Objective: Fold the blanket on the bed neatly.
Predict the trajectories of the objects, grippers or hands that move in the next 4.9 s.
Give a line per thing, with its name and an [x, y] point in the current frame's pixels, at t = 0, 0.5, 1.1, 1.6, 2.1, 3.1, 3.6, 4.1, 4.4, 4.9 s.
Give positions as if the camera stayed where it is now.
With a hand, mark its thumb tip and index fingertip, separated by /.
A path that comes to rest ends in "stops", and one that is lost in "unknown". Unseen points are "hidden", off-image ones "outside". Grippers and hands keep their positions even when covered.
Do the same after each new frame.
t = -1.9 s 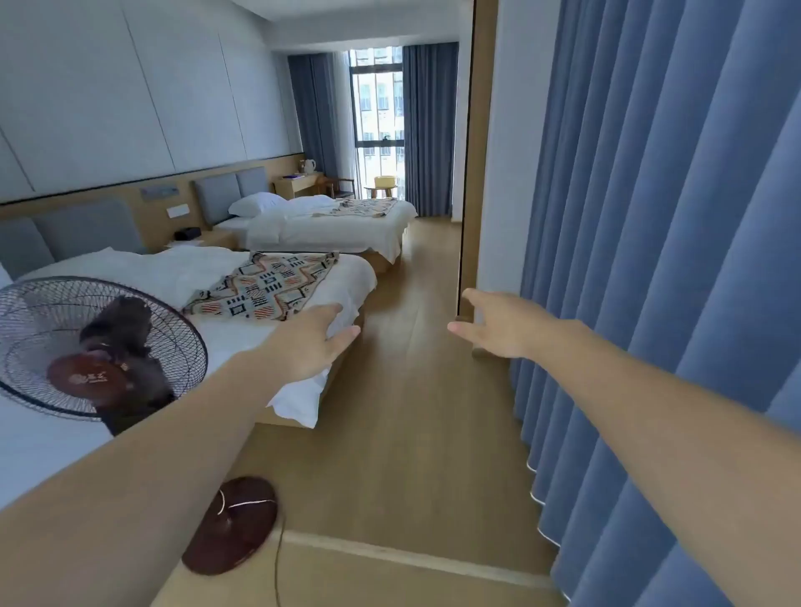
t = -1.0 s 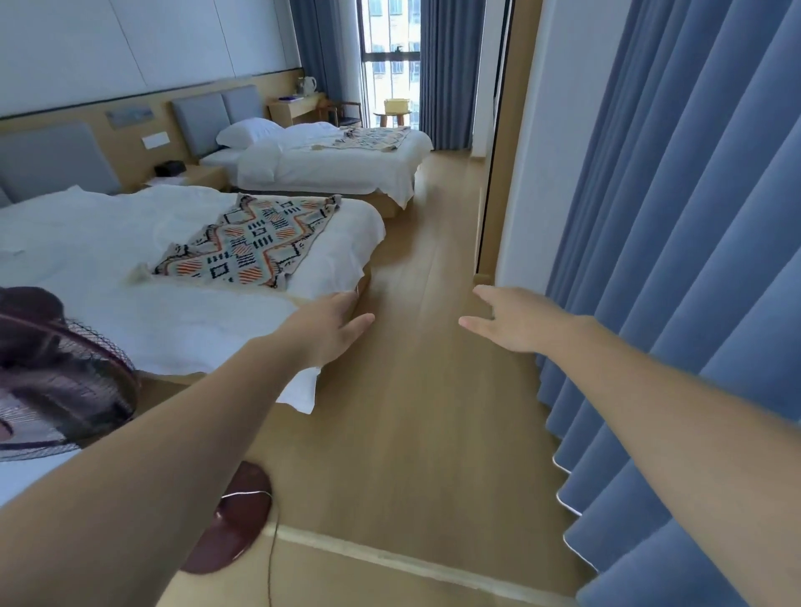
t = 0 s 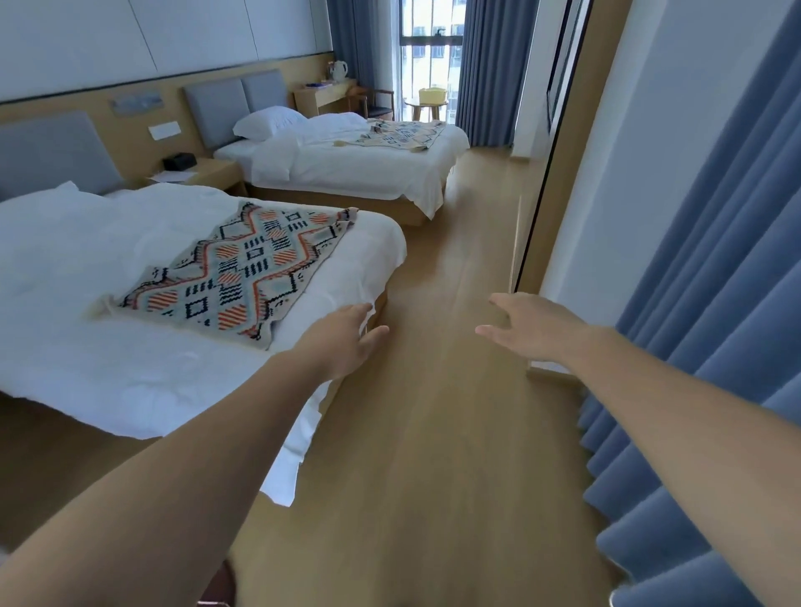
patterned knit blanket with tassels: [240, 268] [240, 268] [240, 268] [240, 268] [240, 268] [240, 268] [240, 268] [240, 268] [269, 277] [257, 315]
left hand: [386, 327]/[369, 298] [389, 275]/[376, 260] [418, 226]/[402, 220] [398, 204]/[384, 200] [372, 185]/[361, 184] [341, 178]/[328, 183] [323, 193]/[312, 197] [337, 219]/[326, 221] [342, 216]/[332, 218] [314, 224]/[302, 225]
right hand: [478, 327]/[490, 297] [456, 279]/[469, 264] [469, 220]/[473, 215] [437, 197]/[441, 195] [403, 175]/[404, 173] [362, 163]/[360, 165] [346, 178]/[345, 182] [347, 211]/[345, 215] [341, 211]/[341, 211] [324, 220]/[317, 219]

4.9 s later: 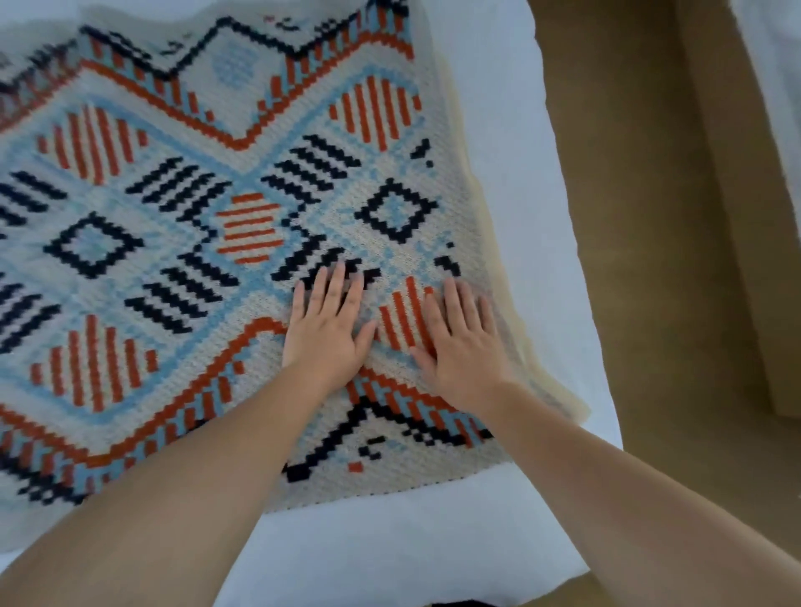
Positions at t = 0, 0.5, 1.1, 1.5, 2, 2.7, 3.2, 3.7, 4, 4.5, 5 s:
patterned knit blanket with tassels: [232, 257] [232, 257] [232, 257] [246, 246] [249, 301] [215, 317] [223, 309] [210, 309] [208, 314] [212, 315] [187, 324]
left hand: [373, 313]/[354, 268] [316, 166]/[288, 125] [313, 169]/[289, 129] [313, 161]/[289, 127] [243, 144]/[259, 130] [307, 414]/[310, 410] [343, 493]/[328, 452] [330, 491]/[342, 471] [328, 493]/[342, 473] [305, 553]/[316, 481] outside
right hand: [411, 339]/[431, 289] [350, 167]/[374, 124] [360, 26]/outside [384, 51]/[379, 48] [448, 154]/[442, 155] [594, 342]/[566, 346] [541, 439]/[515, 390] [531, 440]/[511, 410] [556, 448]/[538, 438] [568, 473]/[540, 415] outside

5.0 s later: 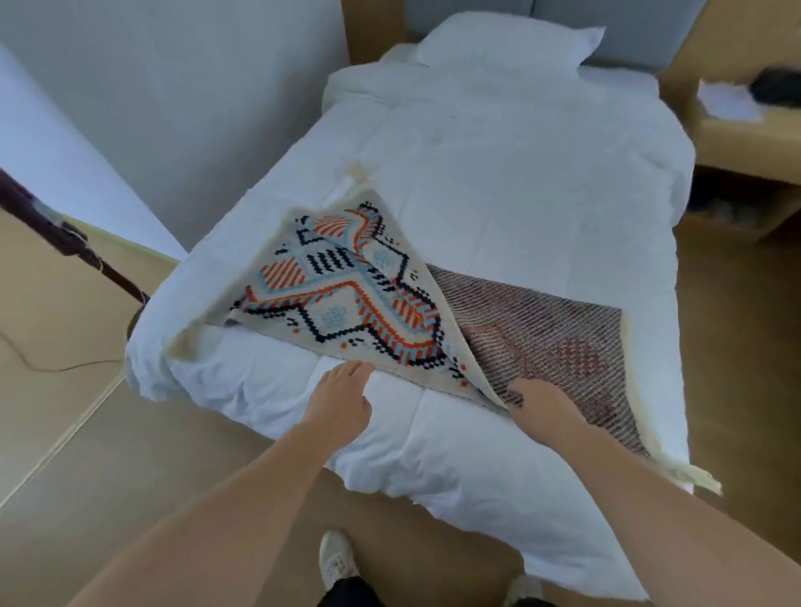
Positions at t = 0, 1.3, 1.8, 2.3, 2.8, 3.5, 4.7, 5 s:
patterned knit blanket with tassels: [432, 319] [378, 303] [367, 302] [366, 304] [381, 319] [393, 313] [409, 332] [411, 338]
left hand: [358, 391]/[368, 358] [231, 252]/[242, 243] [297, 227]/[309, 220] [331, 203]/[354, 184] [307, 214]/[305, 218] [210, 276]/[212, 281] [220, 293]/[221, 273] [315, 345]/[328, 319]
right hand: [513, 402]/[508, 398] [340, 245]/[342, 253] [381, 224]/[401, 219] [353, 219]/[354, 224] [360, 261]/[363, 248] [318, 307]/[313, 290] [328, 356]/[330, 326] [389, 372]/[397, 343]

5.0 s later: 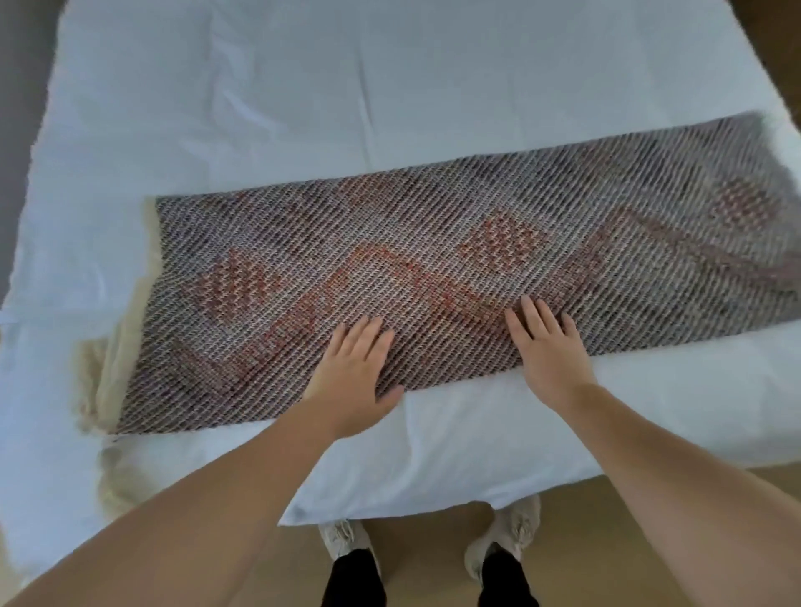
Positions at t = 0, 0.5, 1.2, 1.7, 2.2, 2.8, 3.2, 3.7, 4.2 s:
patterned knit blanket with tassels: [457, 269] [457, 269] [457, 269] [457, 269] [525, 288] [535, 258] [580, 266] [551, 291] [529, 280]
left hand: [404, 379]/[391, 323] [471, 377]/[498, 328] [628, 276]/[595, 240] [784, 251]/[740, 223] outside/[772, 200] outside outside [771, 475]/[787, 449] [552, 506]/[555, 453]
right hand: [525, 352]/[514, 304] [636, 353]/[610, 312] [653, 255]/[653, 221] [723, 171]/[714, 142] [742, 138]/[734, 115] outside outside outside outside

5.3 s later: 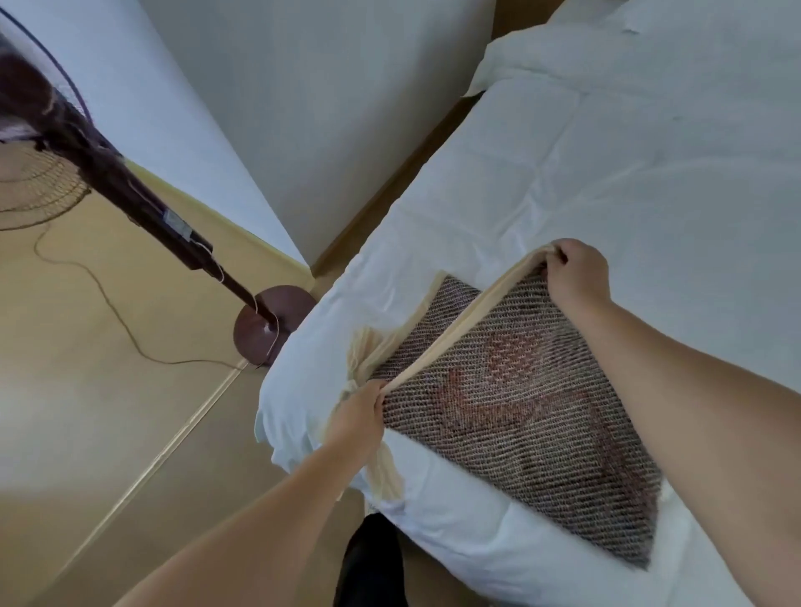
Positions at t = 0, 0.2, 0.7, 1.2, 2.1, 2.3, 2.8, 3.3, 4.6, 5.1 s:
patterned knit blanket with tassels: [519, 407] [492, 389] [467, 392] [501, 387] [501, 387] [501, 387] [501, 387] [506, 390] [449, 362] [451, 359]
left hand: [378, 389]/[392, 387] [365, 370]/[375, 372] [349, 384]/[357, 368] [430, 375]/[426, 345] [544, 360]/[540, 331] [542, 363]/[541, 336] [558, 459]/[558, 421] [562, 467]/[559, 430] [412, 313]/[412, 293] [452, 272]/[456, 252]
right hand: [553, 248]/[541, 256] [502, 244]/[495, 252] [451, 265]/[448, 273] [445, 313]/[468, 295] [573, 378]/[603, 366] [598, 417]/[633, 408] [592, 500]/[629, 492] [627, 411]/[627, 409] [441, 287]/[462, 279] [478, 302]/[505, 288]

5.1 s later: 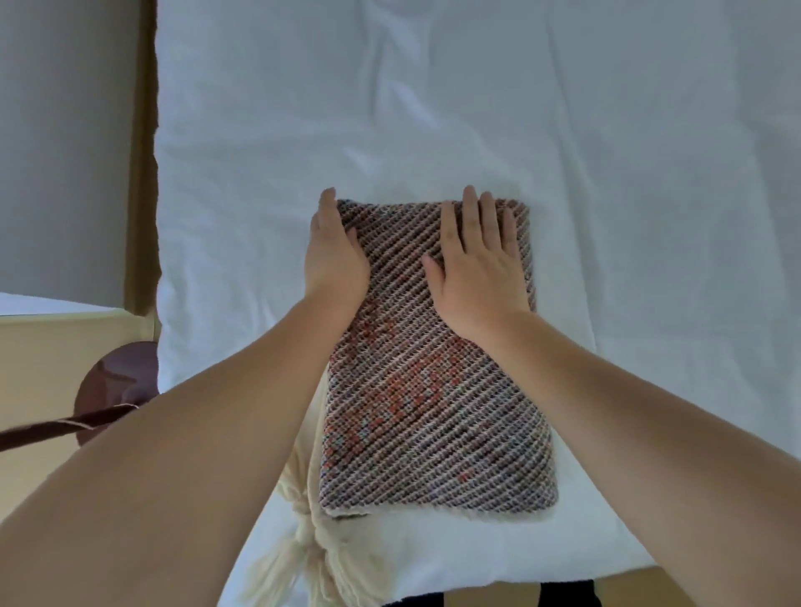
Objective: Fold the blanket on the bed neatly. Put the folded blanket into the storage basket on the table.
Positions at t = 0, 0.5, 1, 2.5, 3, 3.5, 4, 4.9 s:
left hand: [347, 223]/[328, 181] [400, 247]/[375, 208] [394, 350]/[360, 306] unknown
right hand: [426, 251]/[450, 199] [453, 260]/[491, 213] [486, 423]/[519, 373] unknown

